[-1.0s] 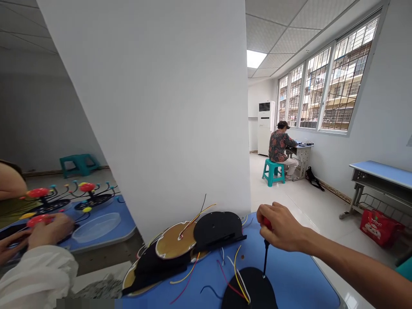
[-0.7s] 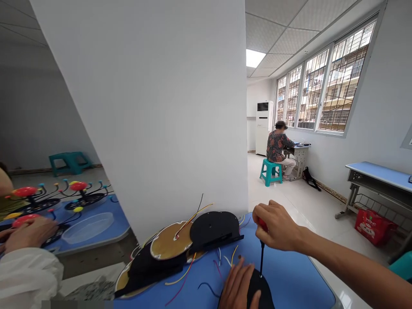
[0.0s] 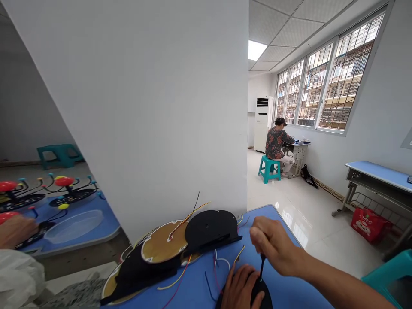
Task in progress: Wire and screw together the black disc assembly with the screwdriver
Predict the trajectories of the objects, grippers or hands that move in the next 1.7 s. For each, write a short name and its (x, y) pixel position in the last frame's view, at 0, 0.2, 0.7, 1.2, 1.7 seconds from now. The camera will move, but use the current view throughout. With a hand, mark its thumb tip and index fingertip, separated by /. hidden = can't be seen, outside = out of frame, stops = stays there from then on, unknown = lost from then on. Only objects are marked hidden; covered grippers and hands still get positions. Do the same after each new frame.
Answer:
left hand: (256, 291)/(260, 274) (257, 293)/(261, 275) (256, 292)/(262, 275) (253, 284)/(260, 277) (254, 280)/(260, 278)
right hand: (249, 226)/(253, 250) (239, 225)/(249, 249) (254, 242)/(257, 232) (254, 246)/(247, 246) (253, 249)/(248, 239)

